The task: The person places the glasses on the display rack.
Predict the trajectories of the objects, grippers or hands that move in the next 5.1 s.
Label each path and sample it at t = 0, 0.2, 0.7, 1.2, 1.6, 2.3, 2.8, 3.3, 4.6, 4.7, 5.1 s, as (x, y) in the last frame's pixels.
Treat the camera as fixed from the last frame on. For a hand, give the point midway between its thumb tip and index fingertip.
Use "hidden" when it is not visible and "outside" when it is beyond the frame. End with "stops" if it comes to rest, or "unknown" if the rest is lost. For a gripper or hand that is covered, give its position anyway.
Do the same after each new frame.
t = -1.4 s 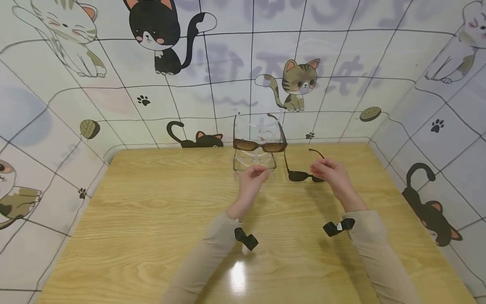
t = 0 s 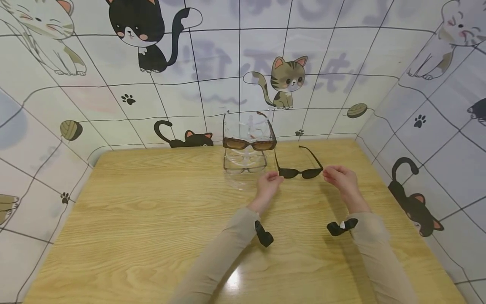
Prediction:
black sunglasses: (300, 172) (300, 172) (300, 173) (300, 174) (303, 176) (309, 177) (315, 174) (321, 171) (322, 156) (320, 155) (310, 150)
left hand: (284, 175) (284, 173) (284, 171) (285, 171) (286, 172) (291, 170) (295, 167) (300, 162) (297, 148) (295, 146) (283, 141)
right hand: (329, 168) (329, 167) (330, 165) (326, 165) (329, 169) (336, 171) (345, 170) (352, 166) (360, 149) (358, 148) (347, 142)

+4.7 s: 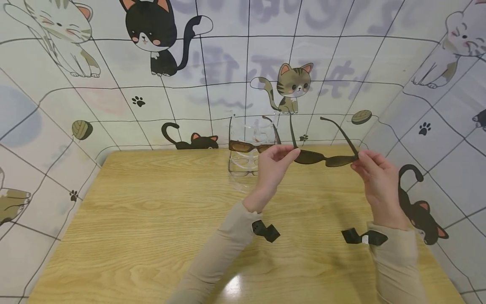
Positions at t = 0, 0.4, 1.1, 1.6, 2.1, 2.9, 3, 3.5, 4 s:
black sunglasses: (325, 158) (315, 153) (292, 142) (276, 133) (262, 129) (257, 131) stops
left hand: (300, 150) (289, 144) (265, 136) (248, 128) (236, 124) stops
right hand: (363, 152) (352, 146) (327, 133) (308, 124) (294, 119) (288, 122) stops

